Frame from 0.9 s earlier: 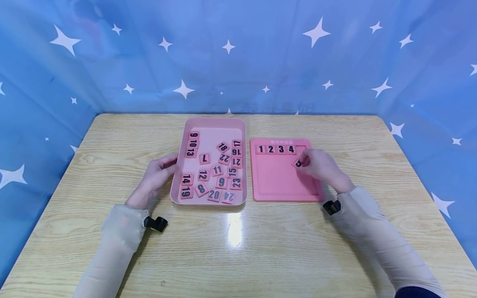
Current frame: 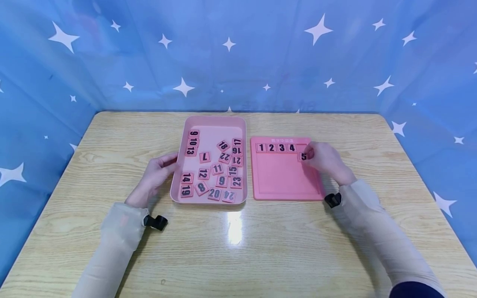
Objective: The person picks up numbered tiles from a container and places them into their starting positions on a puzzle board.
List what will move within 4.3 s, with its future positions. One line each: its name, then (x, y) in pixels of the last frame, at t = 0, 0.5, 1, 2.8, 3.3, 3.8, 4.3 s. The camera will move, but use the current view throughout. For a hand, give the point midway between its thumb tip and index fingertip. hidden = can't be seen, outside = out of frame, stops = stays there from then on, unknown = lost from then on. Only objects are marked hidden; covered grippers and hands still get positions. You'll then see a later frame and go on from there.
pink number 6 tile: (194, 132) (194, 132) (194, 132) (194, 132) (194, 133) (194, 133) (200, 124)
right hand: (311, 159) (312, 152) (312, 150) (203, 130) unknown

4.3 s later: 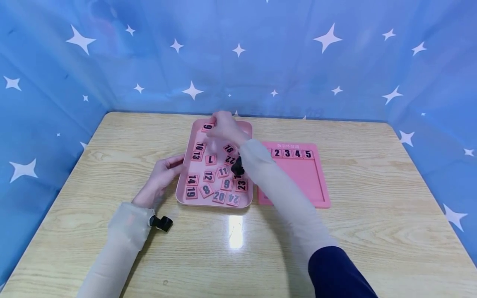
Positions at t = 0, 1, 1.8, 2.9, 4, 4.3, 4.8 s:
pink number 6 tile: (208, 127) (273, 164) (269, 169) (267, 160) hidden hidden (268, 161)
right hand: (216, 132) (281, 168) (280, 177) (272, 161) (211, 150) (214, 153) (217, 160)

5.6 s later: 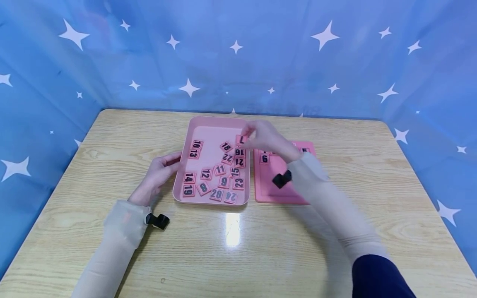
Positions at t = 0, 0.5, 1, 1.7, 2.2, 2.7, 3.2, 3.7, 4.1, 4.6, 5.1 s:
pink number 7 tile: (241, 140) (277, 164) (281, 168) (281, 170) (282, 166) (280, 164) (276, 159) stops
right hand: (248, 144) (284, 166) (288, 171) (289, 170) (290, 171) (291, 170) (287, 166) (286, 164) (268, 143) (224, 140) (211, 172)

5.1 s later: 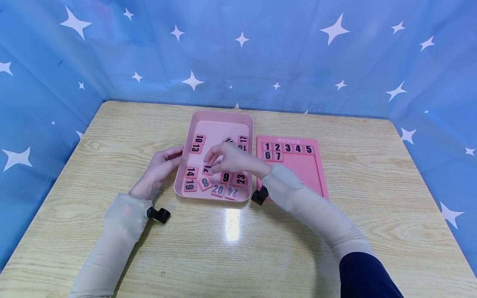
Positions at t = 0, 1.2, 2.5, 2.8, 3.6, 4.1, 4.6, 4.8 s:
pink number 8 tile: (206, 183) (205, 184) (248, 166) (276, 167) (296, 167) (295, 168) (293, 163) (293, 161)
right hand: (213, 168) (211, 186) (257, 168) (287, 170) (305, 172) (302, 169) stops

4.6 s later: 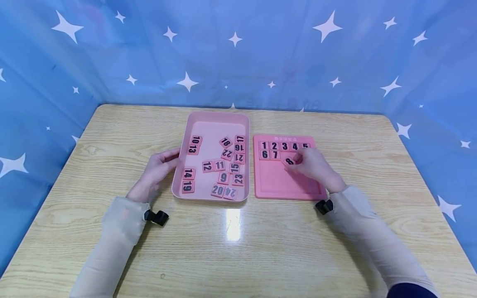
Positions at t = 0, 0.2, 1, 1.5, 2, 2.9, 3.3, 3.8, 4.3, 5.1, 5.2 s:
right hand: (297, 167) (298, 165) (297, 162) (296, 162) (301, 151) (250, 133) (240, 140) (229, 166) (227, 175) stops

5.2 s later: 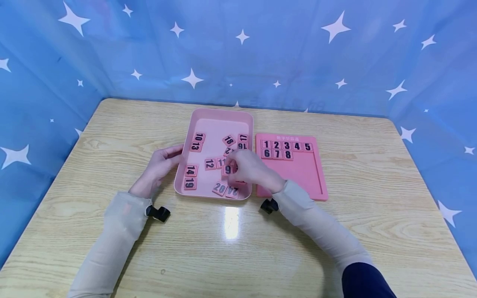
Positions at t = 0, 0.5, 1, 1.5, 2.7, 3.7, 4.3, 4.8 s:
pink number 9 tile: (228, 170) (270, 154) (299, 157) stops
right hand: (232, 174) (276, 157) (305, 158) (307, 158) (289, 142) (216, 132) (206, 134) (206, 136)

